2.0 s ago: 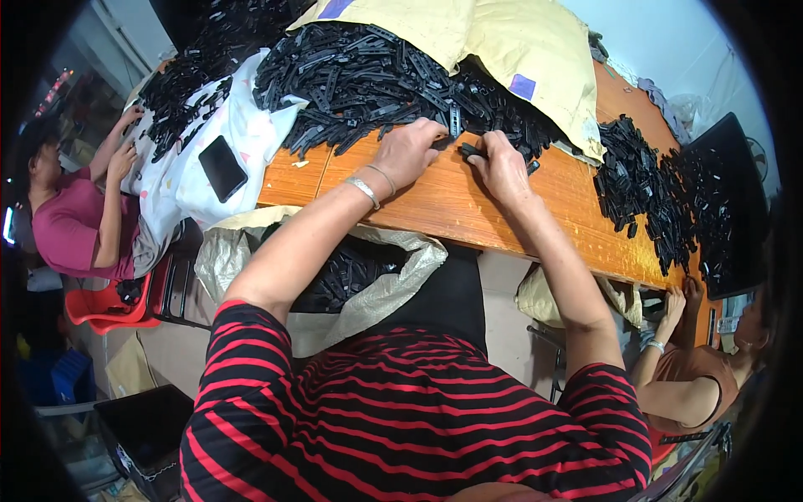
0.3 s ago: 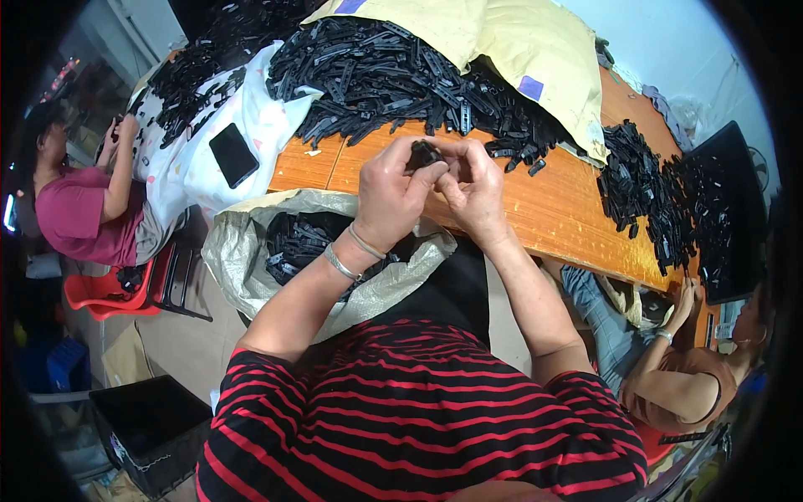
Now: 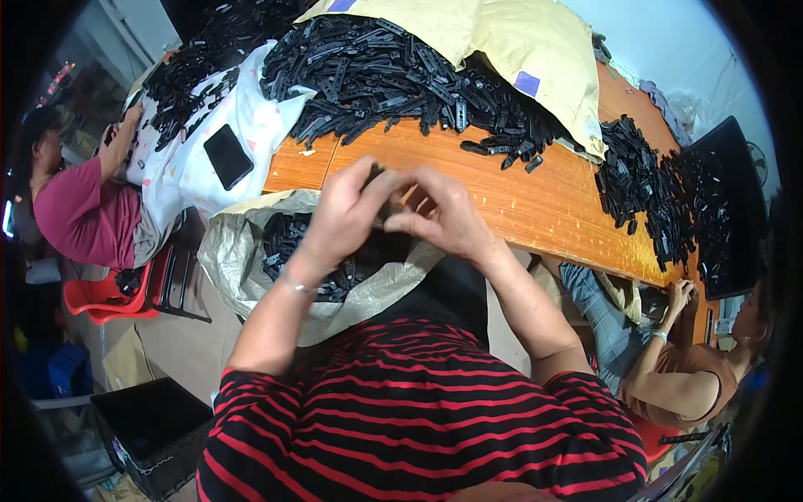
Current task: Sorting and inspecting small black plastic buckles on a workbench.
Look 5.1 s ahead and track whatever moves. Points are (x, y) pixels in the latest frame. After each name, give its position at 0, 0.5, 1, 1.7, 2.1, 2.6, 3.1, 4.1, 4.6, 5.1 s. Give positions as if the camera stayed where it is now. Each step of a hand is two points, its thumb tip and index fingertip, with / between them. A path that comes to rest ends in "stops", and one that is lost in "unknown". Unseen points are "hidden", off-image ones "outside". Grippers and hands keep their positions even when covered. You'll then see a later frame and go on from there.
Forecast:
black plastic buckle piece: hidden hidden (428, 114) (418, 141) (418, 144) (419, 150) (421, 147) hidden hidden hidden
black plastic buckle piece: hidden (467, 145) (472, 157) (447, 144) (434, 148) (435, 154) (435, 152) hidden hidden hidden
black plastic buckle piece: hidden hidden hidden hidden hidden hidden hidden (483, 140) (471, 138) (439, 135)
left hand: (390, 182)/(388, 193) (418, 132)/(415, 122) (431, 130)/(422, 122) (420, 147)/(421, 135) (426, 152)/(431, 139) (426, 158)/(429, 138) (427, 160)/(428, 128) (424, 143)/(418, 131) (431, 142)/(430, 129) (439, 144)/(431, 122)
right hand: (396, 214)/(402, 180) (468, 147)/(467, 135) (465, 161)/(470, 154) (453, 158)/(459, 146) (441, 155)/(441, 141) (432, 165)/(440, 146) (426, 164)/(443, 149) (494, 146)/(493, 138) (473, 146)/(476, 137) (445, 144)/(450, 134)

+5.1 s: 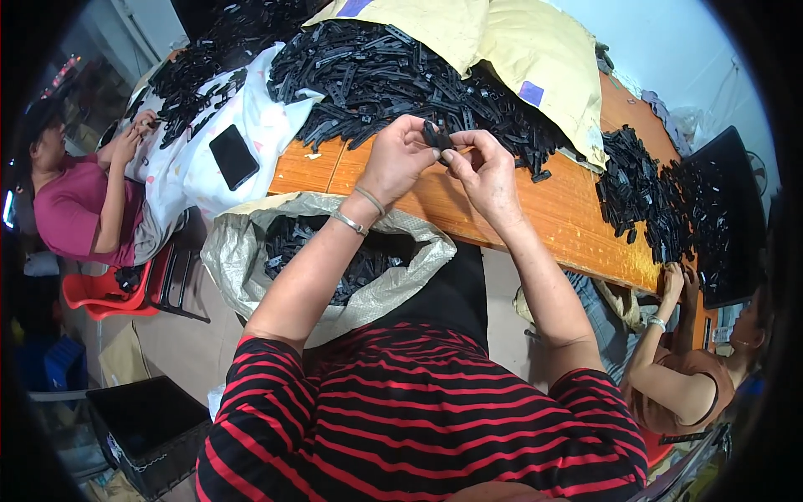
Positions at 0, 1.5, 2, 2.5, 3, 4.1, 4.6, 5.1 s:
black plastic buckle piece: hidden hidden hidden (455, 141) (446, 149) (437, 150) (398, 171) hidden
black plastic buckle piece: hidden hidden (471, 147) (485, 173) (490, 173) (446, 150) (405, 171) hidden
left hand: (443, 151)/(436, 129) (356, 226)/(353, 224) (445, 126)/(454, 123) (443, 136)/(447, 133) (452, 154)/(453, 144) (450, 162)/(449, 145) (418, 175)/(417, 174) (359, 211)/(356, 213)
right hand: (449, 151)/(454, 141) (404, 198)/(413, 189) (464, 152)/(474, 143) (491, 180)/(492, 170) (491, 180)/(501, 173) (453, 163)/(465, 147) (405, 198)/(424, 184) (414, 187)/(420, 180)

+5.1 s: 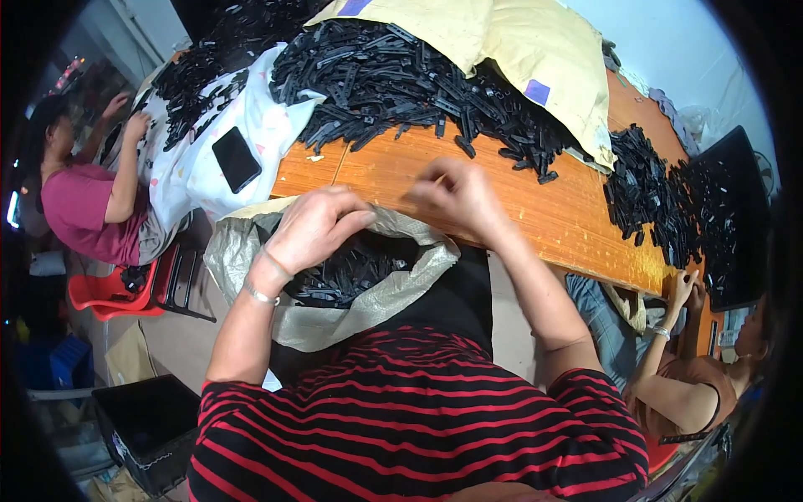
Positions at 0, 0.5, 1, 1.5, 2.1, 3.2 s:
black plastic buckle piece: hidden hidden hidden (446, 147) (437, 145) (421, 150)
black plastic buckle piece: hidden (459, 154) (484, 185) (465, 147) (458, 145) (431, 153)
left hand: (362, 215)/(359, 216) (425, 114)/(424, 110) (413, 118)/(417, 111) (447, 151)/(448, 145) (440, 150)/(444, 126) (436, 162)/(433, 133)
right hand: (418, 190)/(424, 182) (463, 149)/(466, 144) (481, 187)/(495, 184) (464, 160)/(471, 159) (462, 155)/(464, 141) (431, 166)/(442, 147)

